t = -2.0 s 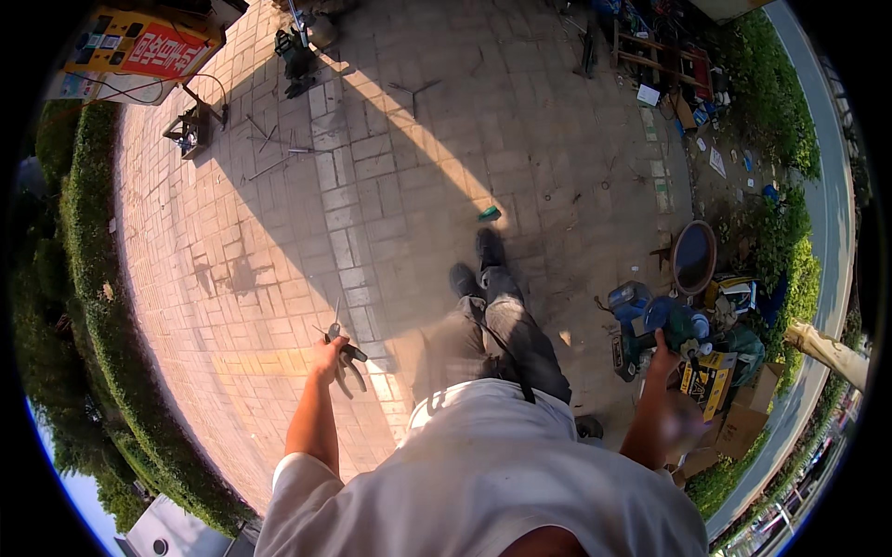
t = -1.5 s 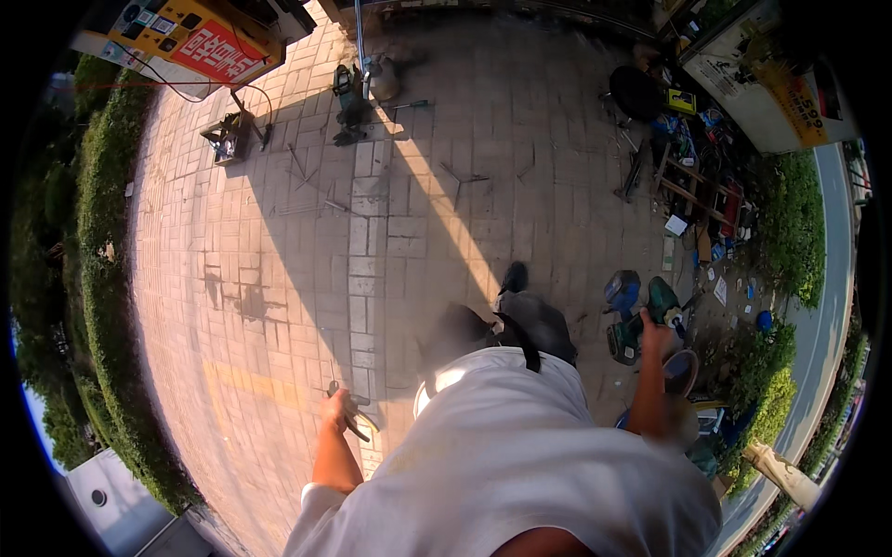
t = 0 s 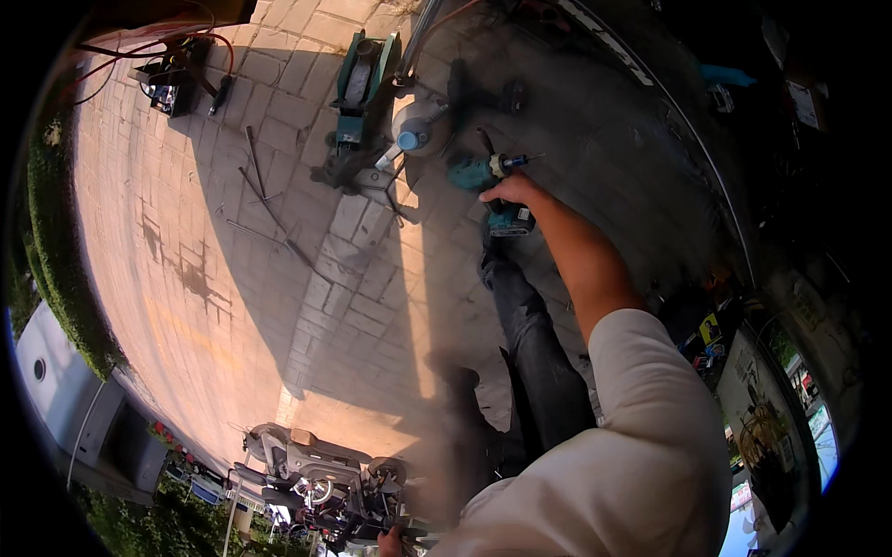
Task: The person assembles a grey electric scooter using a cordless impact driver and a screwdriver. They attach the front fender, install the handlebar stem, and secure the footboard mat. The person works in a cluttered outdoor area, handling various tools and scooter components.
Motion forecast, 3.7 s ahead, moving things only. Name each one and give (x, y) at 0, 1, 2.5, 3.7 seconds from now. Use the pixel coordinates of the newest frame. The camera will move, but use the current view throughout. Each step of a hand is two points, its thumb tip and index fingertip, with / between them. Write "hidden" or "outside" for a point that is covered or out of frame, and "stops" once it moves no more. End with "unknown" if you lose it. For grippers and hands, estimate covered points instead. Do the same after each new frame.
pair of teal and blue cordless drivers: (495, 188) (507, 125) stops
pliers and thin screwdriver bunch: hidden (431, 408) hidden (785, 274)
left hand: (401, 525)/(402, 524) (442, 401)/(440, 394) (805, 273)/(789, 278) (787, 260)/(781, 279)
right hand: (482, 201)/(485, 177) (496, 223)/(499, 217) unknown

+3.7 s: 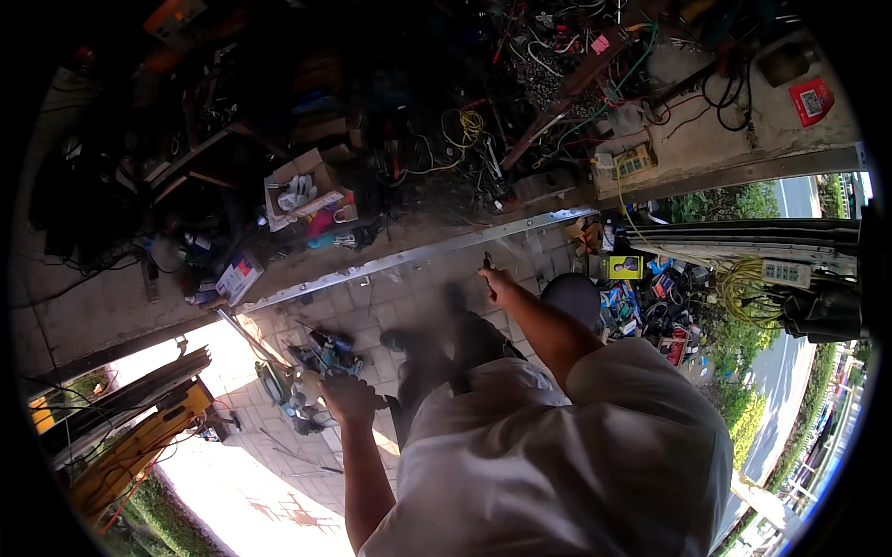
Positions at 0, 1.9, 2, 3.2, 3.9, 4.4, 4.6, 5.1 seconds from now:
pliers and thin screwdriver bunch: (328, 382) (357, 137) (353, 127) (324, 172) (314, 121) (372, 133) (336, 157) hidden
silver socket wrench: hidden outside outside outside outside (404, 52) (492, 40) outside
left hand: (319, 379)/(344, 374) (341, 128)/(350, 130) (337, 121)/(345, 124) (323, 159)/(329, 165) (309, 112)/(320, 117) (378, 112)/(388, 116) (345, 158)/(349, 145) (311, 230)/(313, 230)
right hand: (478, 270)/(487, 279) (408, 133)/(403, 133) (424, 113)/(418, 113) outside outside (408, 64)/(405, 77) (490, 35)/(491, 42) (553, 14)/(548, 6)

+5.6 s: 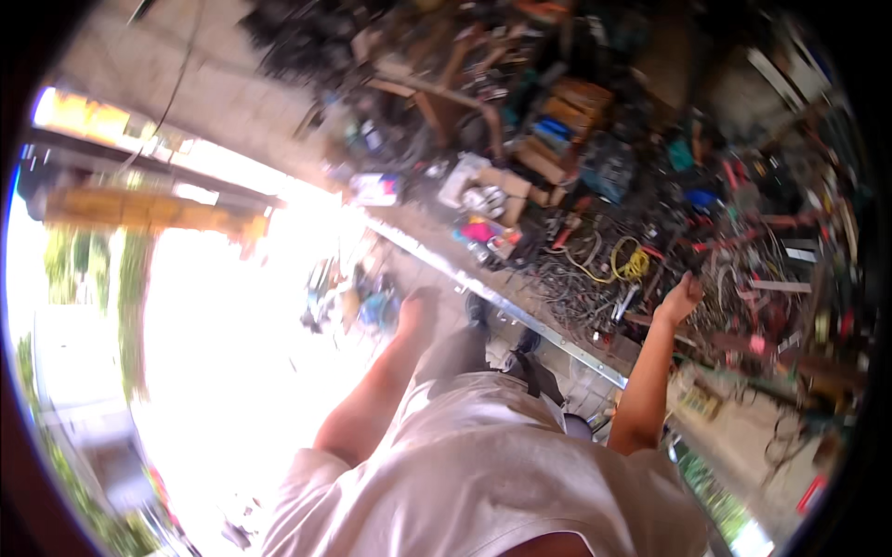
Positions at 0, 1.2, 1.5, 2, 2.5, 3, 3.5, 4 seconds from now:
left hand: (438, 295)/(440, 288) (298, 427)/(306, 426) (291, 435)/(298, 436) (252, 424)/(259, 424) (234, 413)/(240, 417) (195, 395)/(198, 398) (198, 380)/(203, 382) (227, 381)/(235, 381)
right hand: (684, 273)/(679, 278) (310, 380)/(317, 376) (286, 373)/(295, 371) (217, 338)/(222, 341) (238, 253)/(242, 252) (251, 237)/(257, 232) (203, 278)/(209, 279) (193, 301)/(193, 300)

